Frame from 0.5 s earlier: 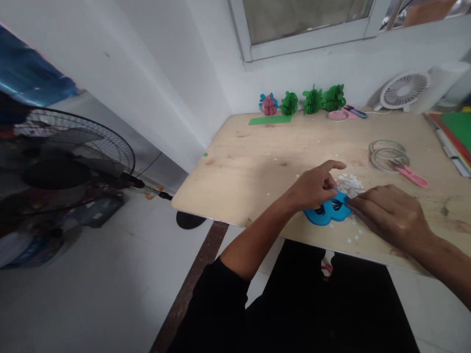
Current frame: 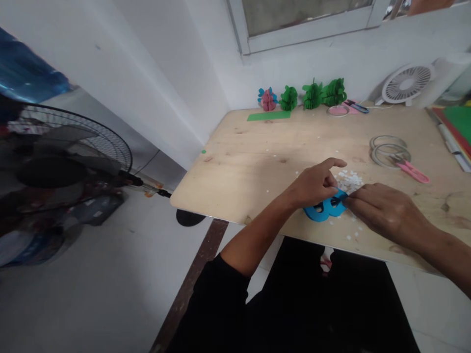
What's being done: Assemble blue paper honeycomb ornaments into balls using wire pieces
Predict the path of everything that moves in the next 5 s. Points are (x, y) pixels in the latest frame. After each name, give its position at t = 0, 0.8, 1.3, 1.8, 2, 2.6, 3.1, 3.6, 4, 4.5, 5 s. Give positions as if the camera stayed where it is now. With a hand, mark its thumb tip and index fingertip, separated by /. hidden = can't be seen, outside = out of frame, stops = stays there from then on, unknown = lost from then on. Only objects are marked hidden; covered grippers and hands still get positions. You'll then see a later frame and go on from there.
blue paper honeycomb ornament: (325, 205) (323, 205) (328, 208) (332, 211) (332, 210) (332, 190) (333, 185) (331, 183) stops
left hand: (334, 192)/(347, 168) (332, 193)/(343, 169) (336, 196)/(345, 176) (340, 200)/(352, 184) (340, 199)/(352, 186) (325, 178)/(325, 162) (322, 177)/(322, 163) (324, 178)/(324, 167) (325, 179)/(324, 168) (325, 178)/(321, 168) (329, 181)/(323, 171)
right hand: (352, 202)/(342, 207) (353, 208)/(339, 208) (366, 191)/(358, 189) (352, 179)/(349, 180) (349, 180)/(351, 185) (343, 197)/(343, 201) (339, 199)/(337, 202) (337, 198)/(334, 200) stops

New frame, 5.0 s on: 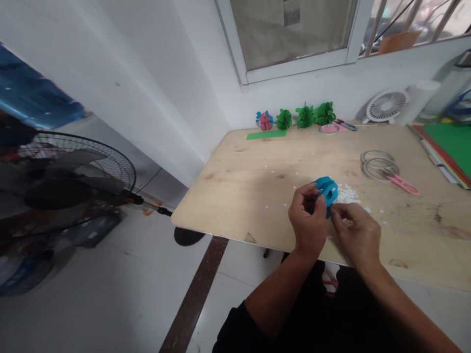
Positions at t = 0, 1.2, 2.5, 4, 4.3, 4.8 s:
blue paper honeycomb ornament: (326, 195) (317, 192) (326, 167) (328, 164) stops
left hand: (323, 195)/(317, 186) (312, 189)/(302, 185) (317, 167)/(319, 154) (332, 174)/(334, 177) stops
right hand: (332, 209)/(330, 213) (333, 218)/(328, 194) (327, 176)/(327, 172) (336, 178)/(332, 171) stops

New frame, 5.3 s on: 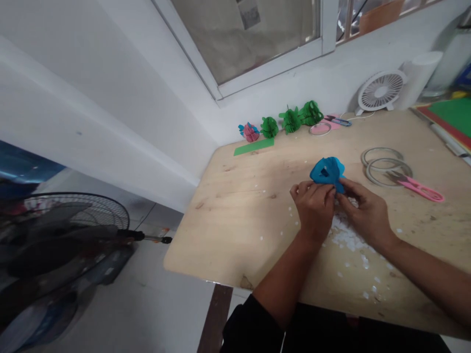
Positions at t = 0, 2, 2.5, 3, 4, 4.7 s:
blue paper honeycomb ornament: (328, 175) (326, 177) (326, 176) (327, 181) (322, 192) (323, 192)
left hand: (332, 190)/(335, 190) (331, 190)/(334, 191) (330, 191)/(333, 194) (316, 186)/(316, 181) (329, 189)/(315, 174) (331, 193)/(314, 172)

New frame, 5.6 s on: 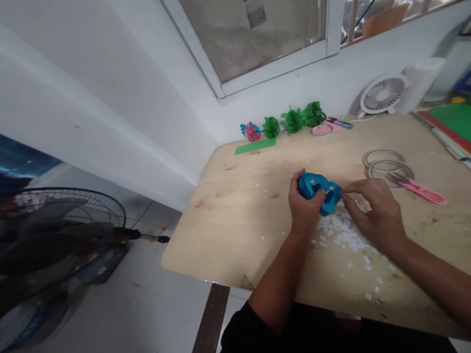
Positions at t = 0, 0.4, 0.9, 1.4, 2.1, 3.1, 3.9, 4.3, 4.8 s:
blue paper honeycomb ornament: (319, 193) (322, 196) (321, 196) (324, 198) (325, 199) stops
left hand: (326, 189)/(305, 171) (330, 194)/(311, 172) (328, 194)/(313, 176) (331, 195)/(318, 180) (331, 198)/(322, 184) (331, 199)/(326, 185) stops
right hand: (342, 195)/(340, 193) (336, 197)/(336, 196) (338, 196)/(336, 199) (337, 196)/(336, 198) (339, 195)/(337, 200) (340, 197)/(338, 201) stops

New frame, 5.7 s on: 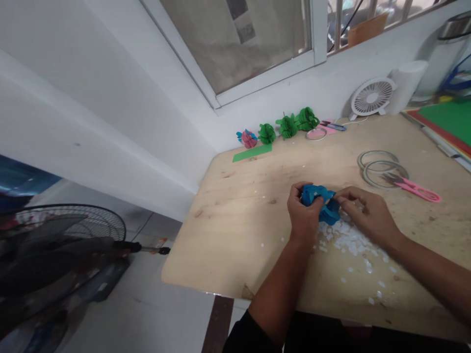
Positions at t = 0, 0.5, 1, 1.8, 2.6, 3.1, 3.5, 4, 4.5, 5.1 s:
blue paper honeycomb ornament: (321, 202) (328, 207) (332, 206) (331, 203) (335, 204) (335, 205) (334, 207) (334, 207) (337, 208) (340, 209)
left hand: (326, 198)/(312, 186) (336, 203)/(321, 187) (339, 208)/(331, 185) (333, 203)/(327, 179) (334, 202)/(328, 180) (337, 203)/(329, 180) (336, 201)/(327, 181) (333, 200)/(324, 179) (336, 193)/(330, 179) (334, 194)/(334, 179)

